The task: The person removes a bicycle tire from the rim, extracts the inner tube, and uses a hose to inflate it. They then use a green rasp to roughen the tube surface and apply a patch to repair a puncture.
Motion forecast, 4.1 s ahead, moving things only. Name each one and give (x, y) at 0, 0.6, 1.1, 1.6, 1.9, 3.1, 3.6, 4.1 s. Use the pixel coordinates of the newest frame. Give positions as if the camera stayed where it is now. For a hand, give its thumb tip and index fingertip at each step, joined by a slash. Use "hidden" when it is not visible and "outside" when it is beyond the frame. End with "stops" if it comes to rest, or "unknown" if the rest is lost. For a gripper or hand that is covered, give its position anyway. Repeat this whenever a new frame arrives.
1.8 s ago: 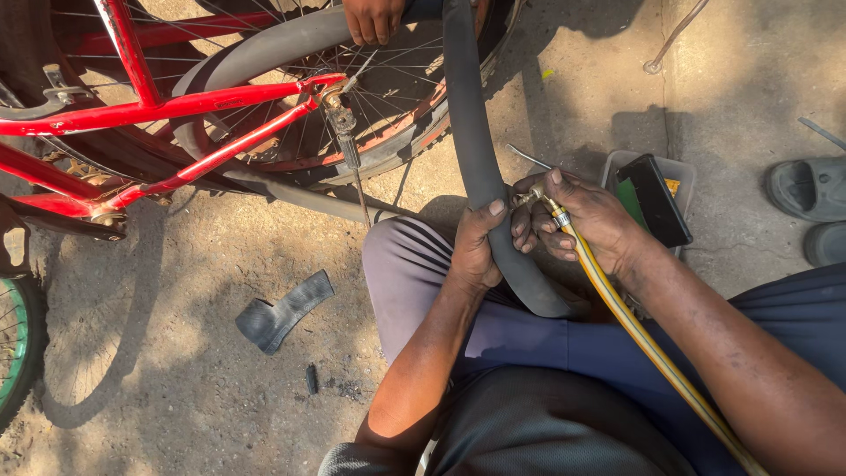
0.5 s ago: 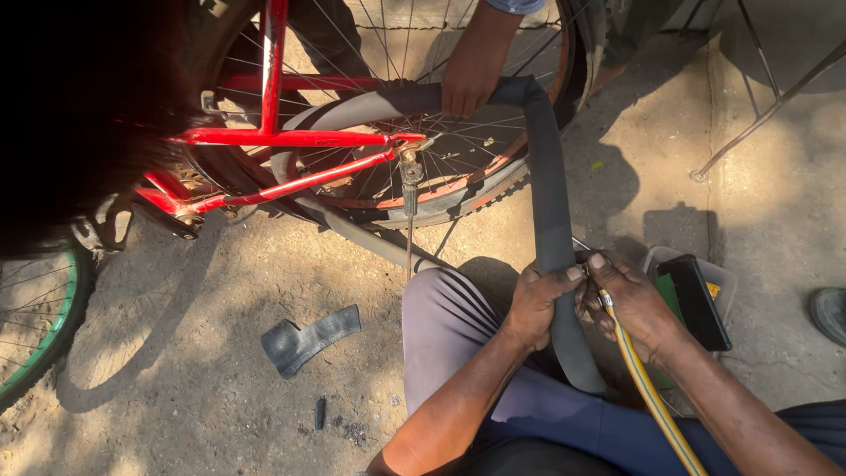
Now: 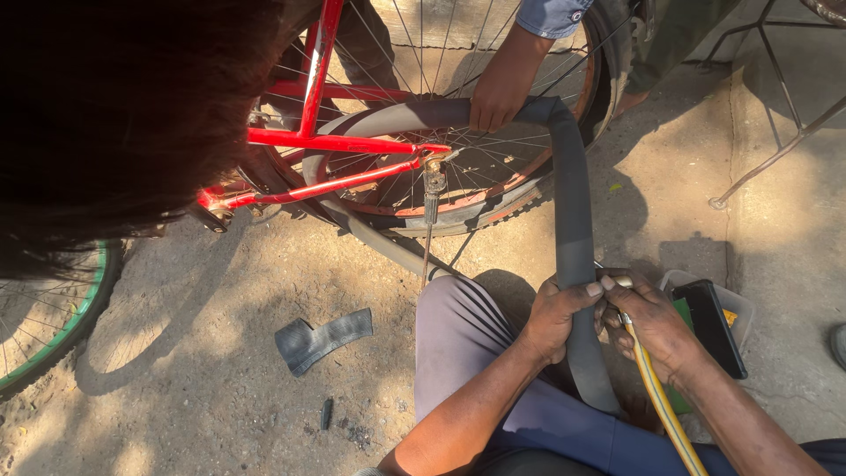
gray rubber inner tube: (572, 198) (582, 200) (614, 125) (613, 114) (585, 69) (535, 141) (568, 82) (518, 166)
yellow air hose: (661, 403) (706, 406) (718, 425) (605, 347) (606, 346) outside stops
left hand: (598, 288)/(605, 286) (613, 294)/(606, 281) (459, 86)/(471, 109) (469, 54)/(468, 73) (457, 92)/(465, 120) (503, 163)/(505, 140) (473, 115)/(479, 107) (417, 231)/(421, 212)
right hand: (607, 281)/(599, 286) (643, 284)/(654, 275) (660, 328)/(662, 330) (595, 352)/(608, 337) (595, 357)/(608, 347) (522, 166)/(528, 99) (632, 110)/(634, 110) (605, 156)/(572, 184)

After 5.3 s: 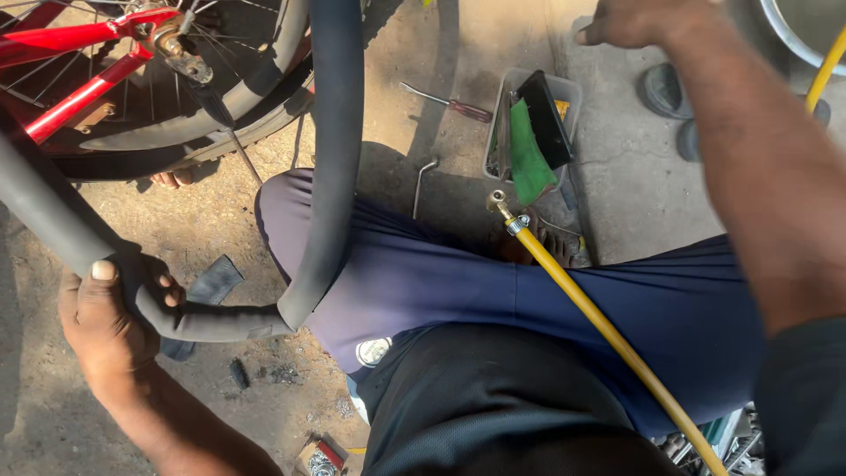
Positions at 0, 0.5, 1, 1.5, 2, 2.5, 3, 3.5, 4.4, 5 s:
gray rubber inner tube: (333, 198) (332, 170) (327, 156) (333, 165) (343, 165) (353, 171) (356, 172) (361, 165) (367, 158) (367, 170)
green-ended rasp block: (527, 152) (522, 151) (545, 135) (618, 85) (561, 106) (570, 87) stops
black smartphone: (546, 118) (529, 109) (542, 99) (596, 105) (546, 116) (551, 103) stops
left hand: (109, 257)/(126, 254) (136, 223)/(157, 233) (133, 229)/(165, 236) (131, 238)/(169, 245) (135, 243)/(170, 240) (138, 243)/(174, 241) (141, 242)/(177, 239) (146, 236)/(181, 234) (141, 221)/(185, 229) (146, 226)/(185, 226)
right hand: (582, 37)/(604, 28) (496, 143)/(542, 127) (539, 142)/(546, 128) (613, 92)/(612, 84) (567, 111)/(586, 101) (531, 172)/(499, 150) (527, 175)/(518, 179) (519, 170)/(509, 175) (521, 166)/(516, 169) (511, 151)/(520, 150)

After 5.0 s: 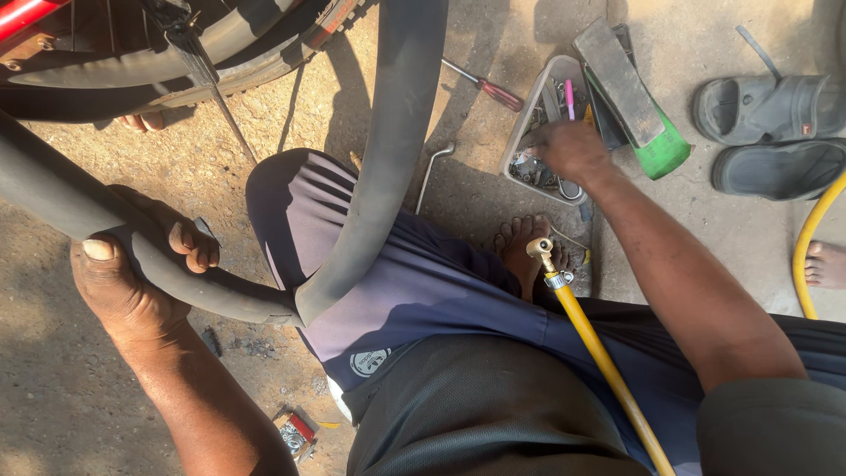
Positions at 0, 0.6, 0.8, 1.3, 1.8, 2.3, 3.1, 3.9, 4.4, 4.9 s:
gray rubber inner tube: (386, 178) (388, 177) (389, 177) (389, 170) (385, 175) (389, 171) (386, 179) (334, 203) (334, 227) (324, 236)
thin wooden stick: hidden hidden hidden hidden hidden hidden hidden hidden (156, 140) (175, 140)
left hand: (102, 244)/(155, 228) (100, 247)/(156, 230) (97, 246)/(152, 229) (91, 244)/(153, 220) (84, 240)/(145, 209) (86, 242)/(147, 211) (81, 246)/(146, 210) (217, 215)/(173, 157) (243, 203)/(180, 159) (242, 202)/(180, 157)
right hand: (538, 150)/(548, 149) (541, 163)/(538, 165) (546, 161)/(546, 166) (540, 165)/(537, 165) (543, 159)/(540, 160) (533, 160)/(534, 164) (536, 157)/(537, 154) (631, 77)/(610, 68) (163, 141)/(156, 126) (178, 148)/(167, 135)

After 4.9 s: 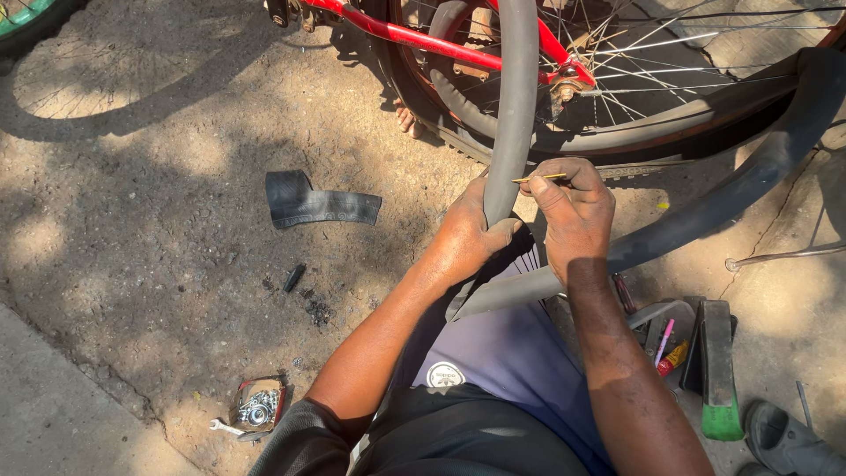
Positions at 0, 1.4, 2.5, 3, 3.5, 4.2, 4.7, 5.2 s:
gray rubber inner tube: (535, 284) (577, 280) (590, 278) (588, 278) (587, 278) (569, 294) (559, 272) (582, 293)
green-ended rasp block: (718, 370) (718, 370) (708, 359) (699, 375) (720, 374) outside (825, 299) (694, 265)
thin wooden stick: (539, 178) (438, 171) (434, 171) (437, 167) (434, 167) (469, 177) (491, 182) (531, 196)
left hand: (516, 228)/(498, 181) (468, 217)/(463, 202) (467, 217)/(461, 199) (471, 216)/(464, 198) (466, 216)/(463, 198) (466, 193)/(486, 164) (500, 195)/(495, 174) (537, 225)/(527, 187)
right hand: (536, 182)/(539, 174) (806, 343)/outside (704, 346)/(699, 349) (692, 358)/(686, 359) (724, 358)/(706, 351) outside (821, 260)/(828, 222) (654, 252)/(693, 184)

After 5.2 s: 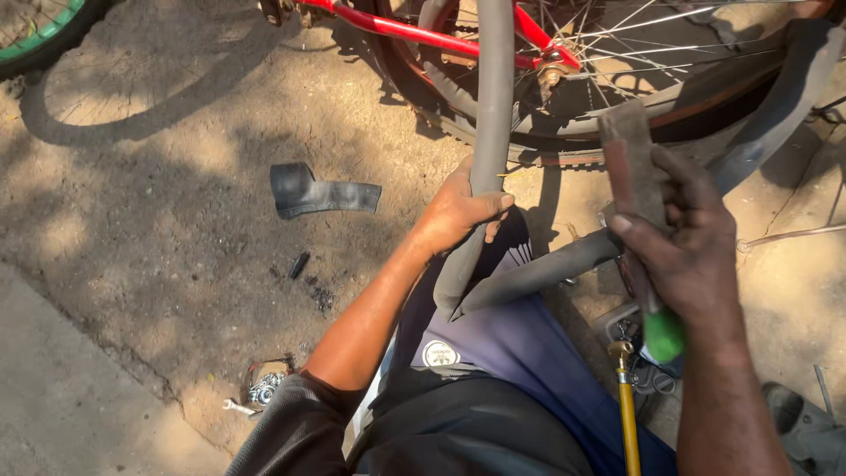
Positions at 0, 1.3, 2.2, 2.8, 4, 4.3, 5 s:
gray rubber inner tube: (555, 267) (558, 273) (497, 113) (507, 147) (504, 165) (520, 155) (508, 127)
green-ended rasp block: (640, 227) (685, 361) (508, 260) (582, 119) (564, 270) (596, 132) (534, 217)
left hand: (508, 201)/(502, 166) (468, 206)/(456, 196) (502, 244)/(499, 180) (507, 247)/(513, 192) (492, 257)/(502, 218) (503, 251)/(523, 221) (505, 247)/(523, 221)
right hand: (614, 221)/(653, 153) (658, 345)/(716, 336) (498, 237)/(515, 181) (582, 55)/(612, 20) (561, 243)/(577, 206) (599, 71)/(647, 33) (526, 191)/(551, 152)

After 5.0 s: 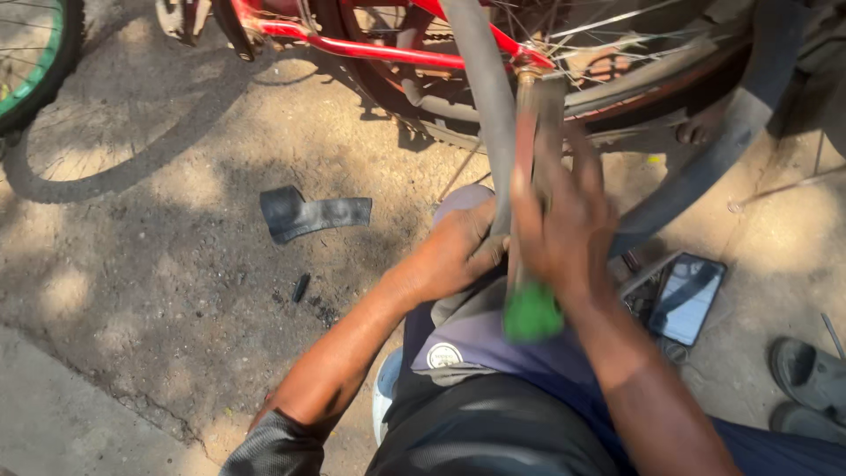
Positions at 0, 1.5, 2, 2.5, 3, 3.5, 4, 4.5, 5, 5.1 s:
gray rubber inner tube: (494, 119) (502, 136) (495, 119) (488, 82) (497, 141) (497, 145) (485, 131) (490, 141) (496, 123) (491, 93)
green-ended rasp block: (534, 205) (586, 217) (521, 295) (520, 227) (540, 149) (562, 115) (599, 113) (568, 258) (538, 273) (518, 239)
left hand: (508, 240)/(522, 211) (496, 245)/(499, 185) (500, 248)/(499, 213) (500, 250)/(496, 210) (505, 261)/(516, 217) (505, 247)/(505, 217) (490, 243)/(486, 200) (486, 242)/(493, 193) (491, 249)/(498, 210) (496, 256)/(510, 206)
right hand: (522, 181)/(541, 138) (571, 177)/(581, 122) (532, 205)/(542, 165) (499, 204)/(506, 156) (531, 115)/(546, 85) (557, 62)/(582, 12) (600, 87)/(625, 50) (549, 234)/(562, 202) (518, 225)/(525, 176) (492, 200)/(503, 149)

